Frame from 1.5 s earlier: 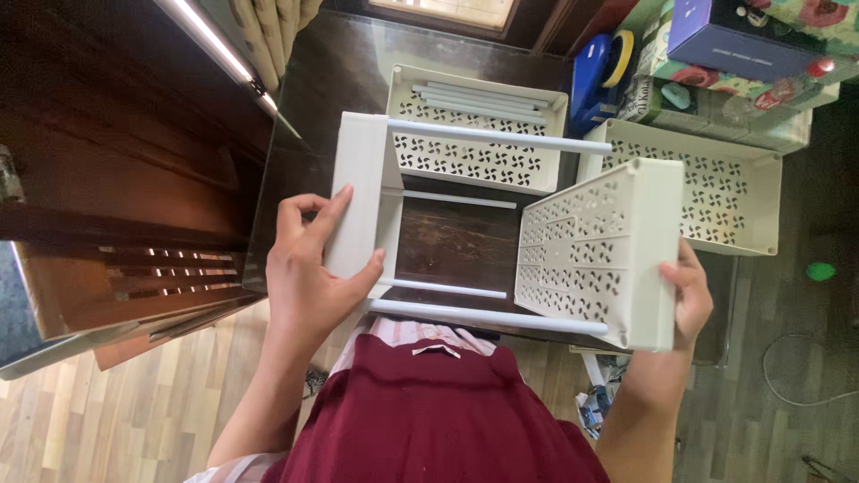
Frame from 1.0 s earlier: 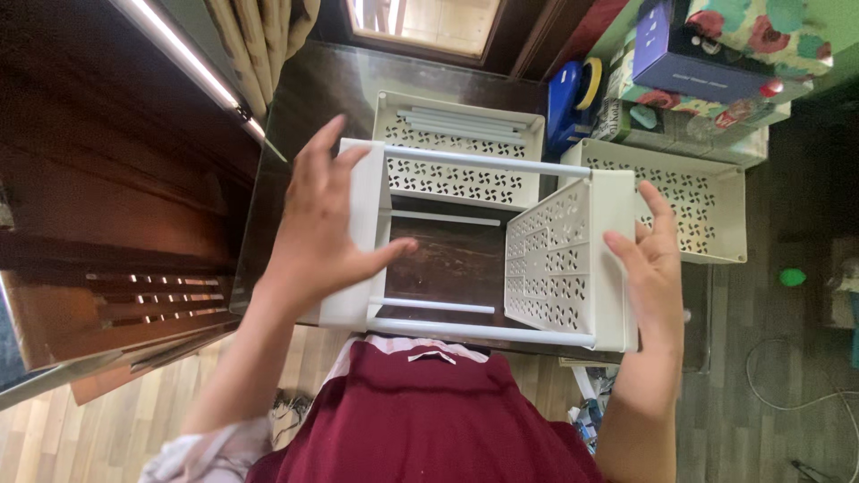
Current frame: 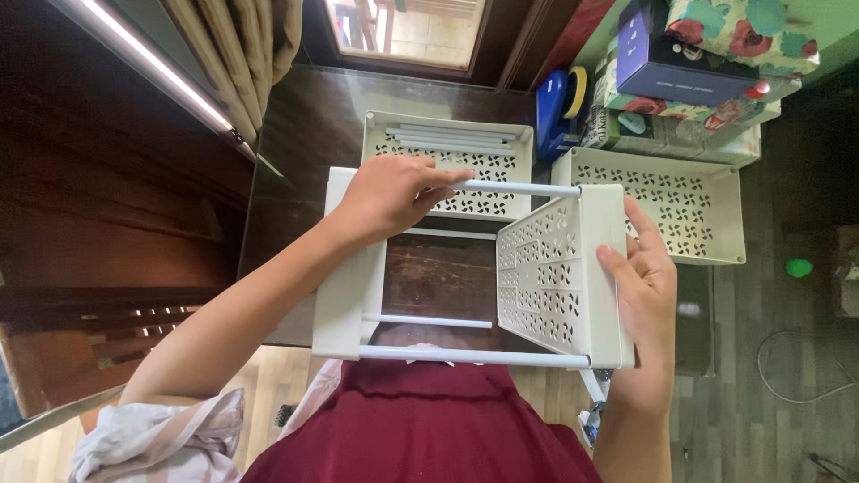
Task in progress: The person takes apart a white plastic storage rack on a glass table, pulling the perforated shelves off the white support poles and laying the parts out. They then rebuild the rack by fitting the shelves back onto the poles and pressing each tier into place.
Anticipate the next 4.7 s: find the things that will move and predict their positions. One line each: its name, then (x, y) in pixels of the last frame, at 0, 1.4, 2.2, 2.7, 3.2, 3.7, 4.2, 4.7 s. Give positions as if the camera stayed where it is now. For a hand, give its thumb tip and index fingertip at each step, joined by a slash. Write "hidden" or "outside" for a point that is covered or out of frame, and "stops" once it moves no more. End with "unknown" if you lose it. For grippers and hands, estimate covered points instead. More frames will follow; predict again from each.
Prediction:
left hand: (449, 194)/(471, 174) (459, 187)/(480, 163) (521, 360)/(534, 338) (516, 368)/(540, 335) (311, 309)/(291, 280) (382, 227)/(370, 150) (454, 234)/(495, 169) (447, 241)/(493, 168)
right hand: (603, 249)/(624, 201) (610, 251)/(626, 197) (602, 329)/(595, 307) (594, 327)/(584, 316) (636, 336)/(598, 315) (598, 213)/(612, 175) (600, 215)/(613, 173) (592, 216)/(606, 175)

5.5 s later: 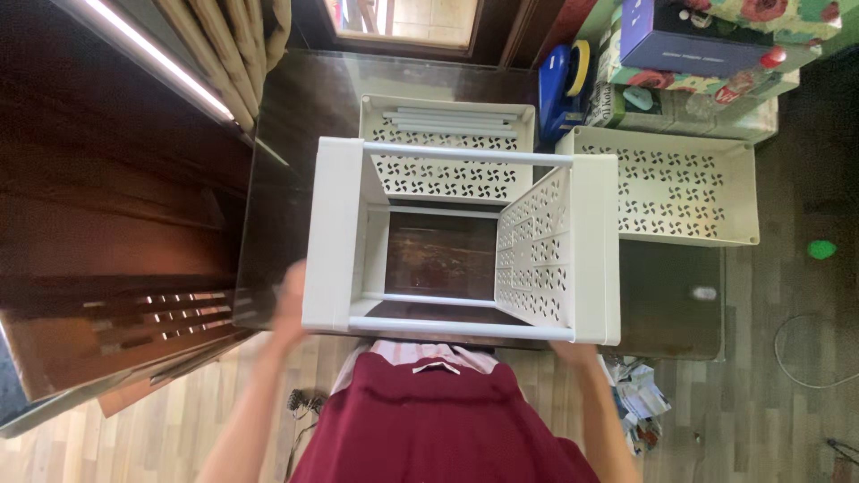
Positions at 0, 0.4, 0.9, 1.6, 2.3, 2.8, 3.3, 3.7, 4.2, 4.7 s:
white perforated shelf with four attached poles: (345, 239) (347, 224) (307, 143) (317, 293) (318, 272) (326, 239) (324, 221) (324, 221) (324, 221) (299, 213)
white perforated shelf: (558, 248) (561, 242) (676, 173) (559, 285) (547, 275) (545, 261) (548, 235) (543, 235) (543, 232) (528, 205)
left hand: (337, 289)/(321, 257) (390, 291)/(379, 288) (310, 221)/(253, 110) (347, 179)/(331, 183) (501, 193)/(499, 173) (513, 172)/(514, 166) (453, 206)/(481, 156) (477, 327)/(474, 281) (488, 332)/(486, 309) (415, 320)/(418, 297)
right hand: (542, 322)/(547, 305) (514, 313)/(518, 305) (652, 359)/(655, 324) (605, 199)/(577, 201) (591, 203)/(569, 218) (588, 191)/(565, 207) (629, 208)/(586, 203) (592, 302)/(579, 287) (594, 291)/(578, 275) (642, 273)/(614, 257)

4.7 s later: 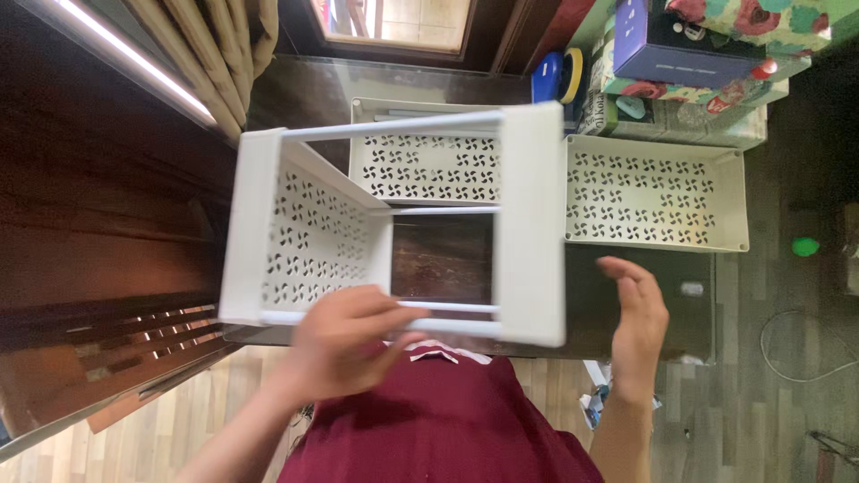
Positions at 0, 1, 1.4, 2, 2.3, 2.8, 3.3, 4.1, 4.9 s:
white perforated shelf with four attached poles: (298, 231) (388, 277) (389, 273) (424, 235) (440, 141) (436, 93) (430, 100) (438, 181) (441, 201)
white perforated shelf: (526, 225) (363, 262) (372, 262) (432, 201) outside outside outside (466, 86) (471, 108)
white perforated tray: (432, 154) (432, 154) (432, 154) (432, 154) (432, 154) (448, 135) (443, 197) (442, 268) (436, 274)
left hand: (415, 337)/(418, 315) (288, 289)/(297, 298) (270, 279)/(279, 285) (310, 260)/(316, 262) (333, 128)/(332, 120) (332, 96)/(334, 76) (335, 105)/(338, 90) (358, 171)/(363, 166) (352, 216)/(356, 206)
right hand: (636, 284)/(608, 267) (522, 313)/(527, 279) (502, 265)/(489, 267) (534, 253)/(532, 243) (546, 138)/(553, 125) (468, 207)/(468, 194) (464, 275)/(459, 266) (462, 331)/(453, 322) (481, 326)/(485, 311)

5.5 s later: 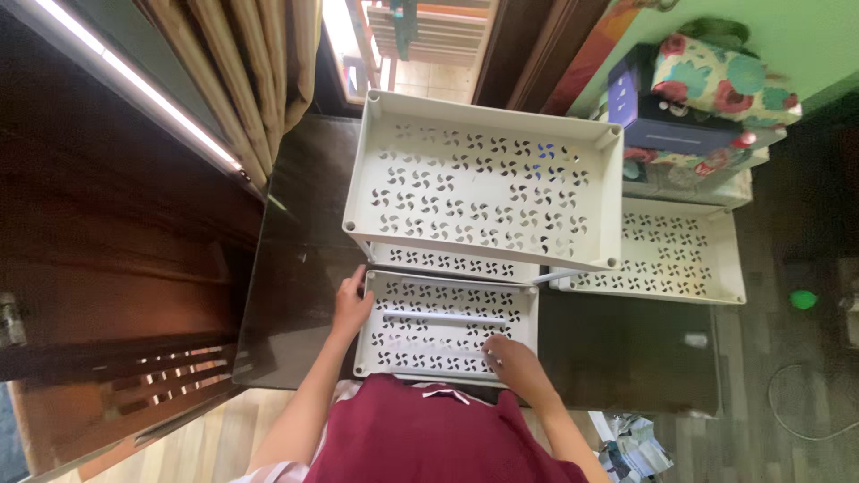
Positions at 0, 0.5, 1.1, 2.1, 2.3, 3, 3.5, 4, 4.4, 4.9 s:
white support pole: (440, 360) (820, 197) (769, 82) (705, 41) (706, 37) (662, 81) stops
white support pole: (444, 317) (444, 317) (444, 317) (444, 317) (444, 317) (444, 317) (433, 321) (733, 288) (746, 251) (748, 254)
left hand: (373, 292)/(362, 263) (347, 182)/(320, 131) (360, 171)/(369, 104) (357, 177)/(359, 115) (359, 177)/(359, 115) (355, 181)/(357, 115) stops
right hand: (485, 356)/(485, 352) (699, 188)/(712, 179) (654, 115)/(660, 111) (617, 107)/(643, 86) (627, 100)/(631, 81) (543, 256)/(545, 261) (469, 325)/(467, 313) (660, 279)/(689, 276) (667, 252)/(689, 247) (635, 254)/(657, 250)

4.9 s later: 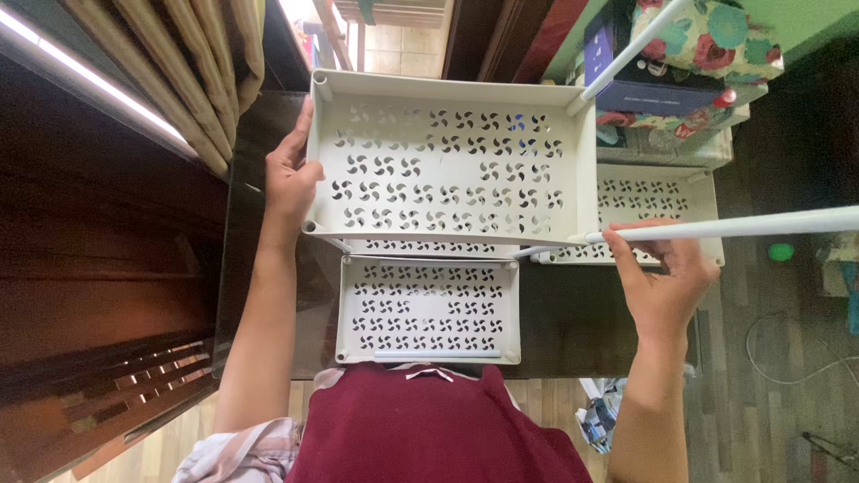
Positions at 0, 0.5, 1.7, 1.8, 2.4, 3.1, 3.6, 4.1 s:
white support pole: (727, 227) (715, 216) (684, 220) stops
white support pole: (438, 353) (438, 353) (425, 352) (424, 352) (416, 331) (404, 197) (373, 14) outside
left hand: (316, 171)/(310, 100) (319, 173)/(311, 103) (320, 169)/(312, 99) (322, 168)/(312, 100) (300, 195)/(309, 168) (326, 200)/(359, 217) (330, 205)/(359, 221) (338, 210)/(363, 229)
right hand: (613, 233)/(635, 227) (617, 234)/(641, 207) (434, 353)/(437, 341) (433, 355)/(435, 344) (437, 341)/(438, 331) (414, 203)/(434, 161) (387, 23)/(391, 3) (367, 8)/outside

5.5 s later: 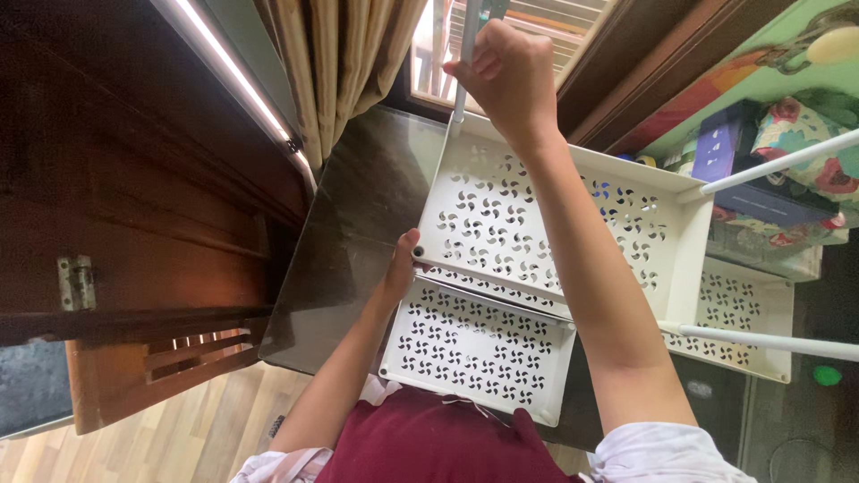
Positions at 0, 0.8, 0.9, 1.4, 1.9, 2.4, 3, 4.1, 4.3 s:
white support pole: (468, 47) (483, 45) (487, 47) (474, 50) (473, 49) (485, 49) (449, 47) (610, 353) (638, 334)
left hand: (412, 231)/(434, 250) (412, 231)/(430, 252) (411, 231)/(430, 252) (412, 232)/(430, 255) (412, 232)/(433, 250) (412, 235)/(435, 250) (411, 239)/(429, 253) (538, 280)/(562, 265) (545, 269)/(567, 248)
right hand: (447, 63)/(471, 60) (452, 40)/(478, 45) (452, 48)/(470, 36) (458, 70)/(460, 62) (450, 78)/(474, 77) (465, 64)/(470, 60) (432, 69)/(456, 76) (587, 340)/(586, 299) (568, 298)/(577, 272)

